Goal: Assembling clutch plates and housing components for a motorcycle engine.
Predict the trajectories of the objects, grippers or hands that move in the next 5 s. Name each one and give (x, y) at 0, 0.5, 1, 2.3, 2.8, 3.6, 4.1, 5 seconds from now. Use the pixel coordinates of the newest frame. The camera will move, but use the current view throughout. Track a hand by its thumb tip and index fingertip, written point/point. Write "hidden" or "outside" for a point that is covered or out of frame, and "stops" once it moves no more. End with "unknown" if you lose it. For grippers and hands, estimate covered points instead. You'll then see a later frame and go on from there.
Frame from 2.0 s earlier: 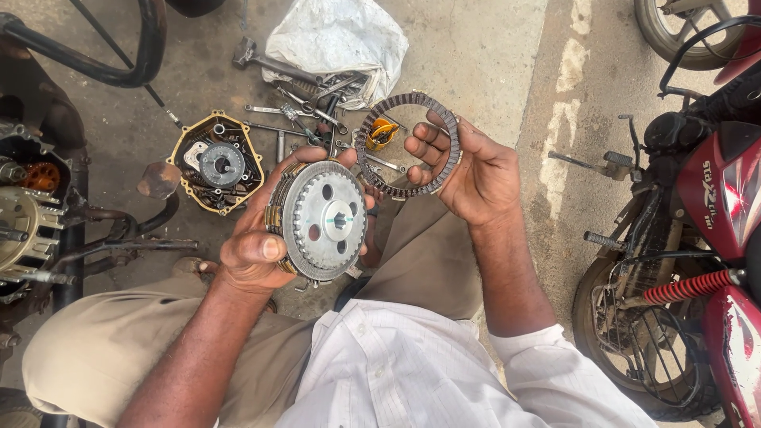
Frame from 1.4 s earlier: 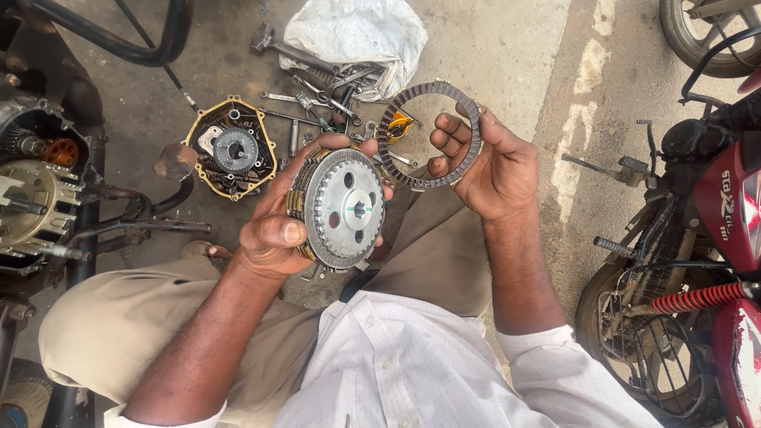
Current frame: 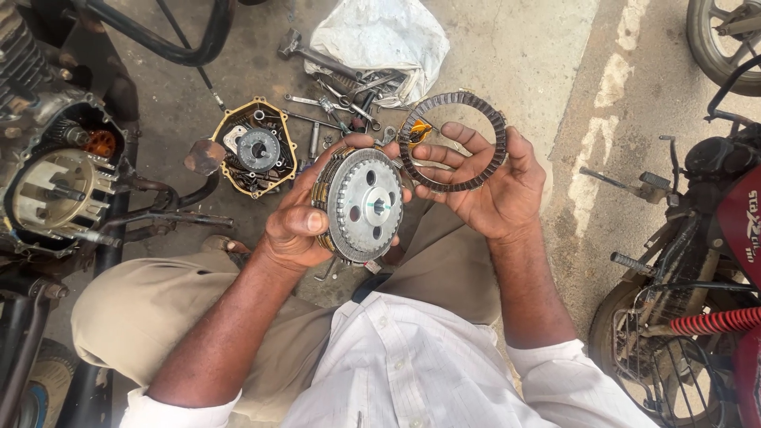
clutch hub with stacked plates: (359, 206) (361, 210) (367, 215) (346, 220) (345, 218) (340, 204) (338, 202) (362, 172)
dark clutch friction ring: (453, 141) (455, 150) (455, 151) (473, 159) (467, 160) (496, 132) (488, 134) (384, 166)
left hand: (319, 220)/(373, 136) (325, 226)/(376, 142) (342, 238)/(385, 147) (300, 241)/(362, 146) (304, 242)/(359, 147) (303, 230)/(347, 133) (320, 232)/(345, 130) (363, 223)/(351, 113)
right hand: (519, 132)/(443, 130) (518, 144)/(438, 140) (517, 142)/(435, 141) (440, 214)/(537, 172) (437, 213)/(543, 176) (563, 141)/(478, 126) (555, 143)/(474, 128) (375, 139)/(392, 120)

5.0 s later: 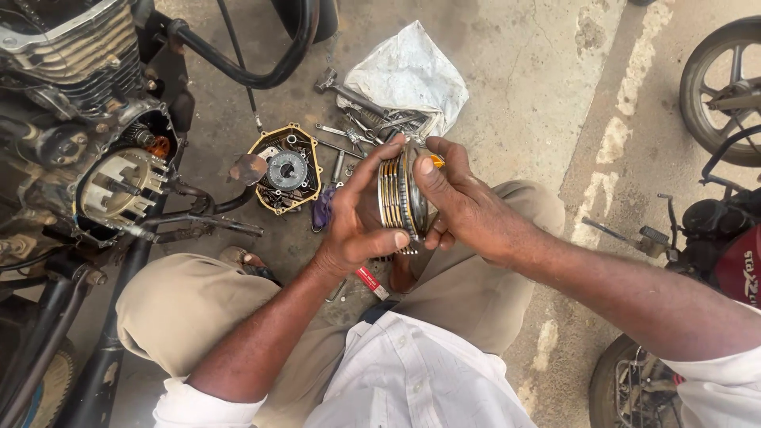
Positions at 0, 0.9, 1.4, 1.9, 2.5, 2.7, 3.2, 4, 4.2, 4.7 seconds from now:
clutch hub with stacked plates: (402, 194) (394, 219) (395, 221) (397, 220) (402, 221) (402, 222) (400, 220) (251, 150) (228, 165) (139, 211)
dark clutch friction ring: (421, 190) (422, 211) (409, 220) (410, 219) (415, 220) (415, 221) (412, 219) (265, 147) (237, 161) (139, 211)
left hand: (402, 238)/(397, 143) (360, 235)/(411, 154) (369, 237)/(412, 156) (376, 239)/(410, 155) (385, 238)/(413, 160) (386, 237)/(413, 161) (386, 236)/(410, 160) (239, 181)/(231, 97) (199, 198)/(194, 116) (102, 266)/(81, 168)
right hand: (421, 164)/(428, 153) (416, 265)/(439, 166) (420, 274)/(418, 199) (421, 267)/(415, 191) (417, 275)/(425, 186) (418, 273)/(424, 184) (416, 271)/(422, 184) (318, 205)/(237, 105) (306, 222)/(239, 87) (302, 178)/(308, 178)

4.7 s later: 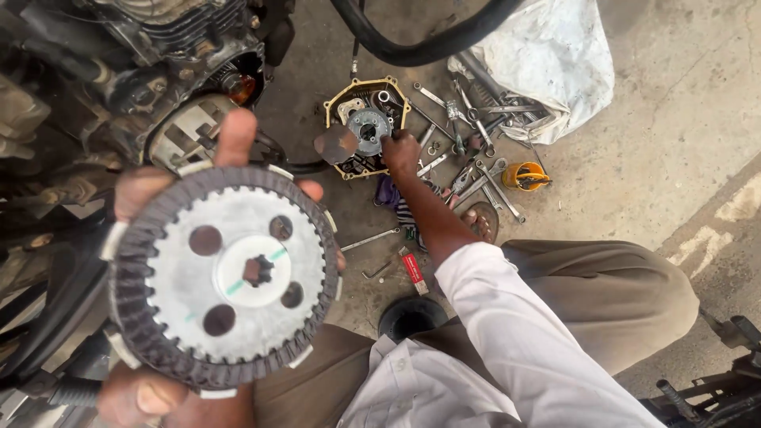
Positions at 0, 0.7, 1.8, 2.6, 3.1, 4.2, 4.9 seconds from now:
clutch hub with stacked plates: (224, 281) (356, 273) (414, 241) (627, 107) (550, 62) (524, 69) (524, 69)
dark clutch friction ring: (224, 281) (360, 274) (417, 240) (627, 107) (550, 62) (524, 69) (524, 69)
silver clutch pressure plate with posts: (369, 131) (438, 182) (442, 325) (606, 216) (528, 113) (507, 143) (358, 179)
purple rag: (388, 191) (388, 191) (388, 191) (388, 191) (388, 191) (388, 191) (432, 183)
left hand: (163, 391)/(158, 187) (320, 323)/(347, 198) (416, 329)/(455, 183) (488, 190)/(478, 72) (445, 201)/(442, 149) (442, 190)/(431, 162) (299, 154)/(375, 118)
right hand: (383, 137)/(390, 138) (463, 180)/(460, 171) (463, 261)/(436, 268) (676, 152)/(639, 159) (566, 74)/(556, 82) (532, 91)/(524, 103) (389, 184)/(405, 164)

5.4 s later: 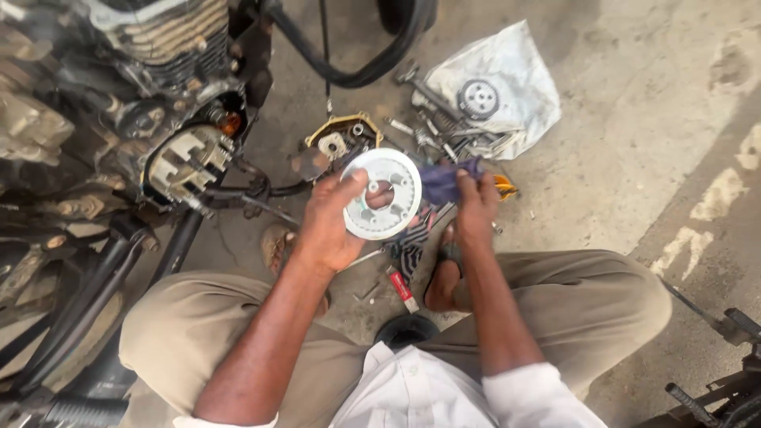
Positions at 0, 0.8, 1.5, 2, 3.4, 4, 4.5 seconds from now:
silver clutch pressure plate with posts: (379, 194) (397, 201) (414, 168) (415, 164) (367, 239) (415, 245) (440, 269)
purple rag: (445, 183) (433, 216) (448, 189) (432, 203) (389, 267) stops
green sandpaper piece: hidden hidden hidden hidden (446, 167) (495, 158) (466, 221)
left hand: (357, 177)/(383, 163) (370, 181)/(386, 183) (380, 148)/(405, 154) (378, 141)/(407, 154) (346, 210)/(359, 211) (427, 204)/(421, 181) (460, 250)/(458, 222)
right hand: (461, 171)/(461, 163) (446, 207)/(437, 204) (470, 185)/(465, 169) (451, 199)/(460, 186) (436, 179)/(448, 160) (477, 181)/(472, 171) (467, 234)/(458, 226)

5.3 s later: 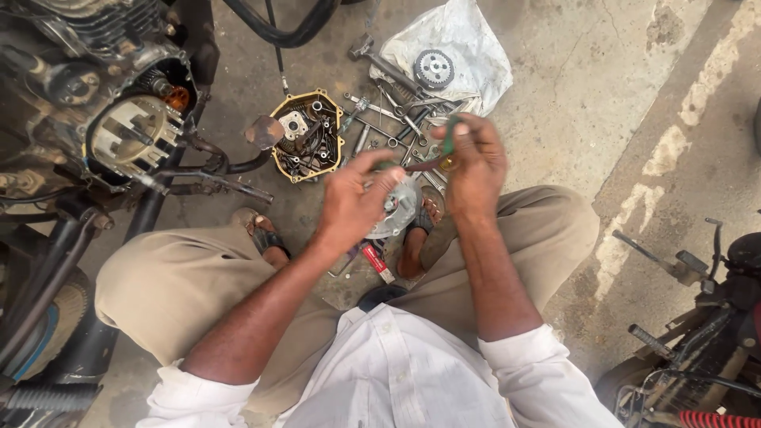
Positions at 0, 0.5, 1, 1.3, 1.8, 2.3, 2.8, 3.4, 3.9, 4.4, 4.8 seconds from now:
silver clutch pressure plate with posts: (390, 204) (377, 188) (377, 191) (379, 194) (379, 192) (380, 204) (376, 187) (379, 171) (381, 181) (379, 168) (383, 175)
green sandpaper piece: (438, 150) (417, 179) (415, 183) (411, 173) (414, 183) (416, 189) (415, 176) (422, 153) (425, 166) (451, 182) (426, 175)
left hand: (399, 173)/(395, 157) (367, 152)/(377, 161) (364, 157)/(375, 164) (370, 162)/(379, 172) (367, 158)/(374, 170) (377, 165)/(381, 181) (361, 141)/(377, 145) (382, 168)/(374, 143) (387, 169)/(379, 148) (380, 166)/(378, 146) (382, 174)/(385, 155)
right hand: (454, 127)/(450, 119) (418, 175)/(416, 178) (415, 183)/(417, 183) (413, 176)/(417, 179) (414, 179)/(417, 182) (413, 182)/(416, 182) (414, 182)/(417, 180) (425, 158)/(428, 159) (425, 151)/(431, 161) (453, 180)/(452, 176) (427, 175)/(430, 180)

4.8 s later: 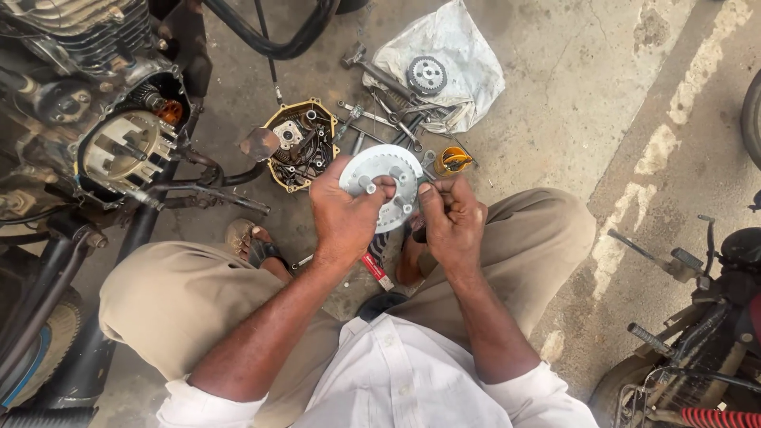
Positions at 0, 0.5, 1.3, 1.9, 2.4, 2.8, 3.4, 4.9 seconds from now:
silver clutch pressure plate with posts: (382, 188) (377, 195) (383, 204) (384, 208) (394, 222) (387, 214) (388, 223) (392, 230)
green sandpaper piece: (424, 187) (420, 205) (425, 196) (418, 178) (418, 181) (428, 198) (418, 190) (421, 195)
left hand: (381, 187)/(383, 169) (379, 186)/(377, 167) (386, 202)/(384, 175) (391, 214)/(395, 190) (396, 226)/(402, 209) (391, 213)/(396, 187) (398, 230)/(403, 211) (397, 235)/(404, 215)
right hand: (425, 187)/(428, 192) (423, 183)/(429, 195) (425, 185)/(432, 193) (424, 189)/(430, 193) (424, 188)/(432, 191) (430, 196)/(432, 197) (424, 198)/(435, 203) (426, 208)/(433, 210)

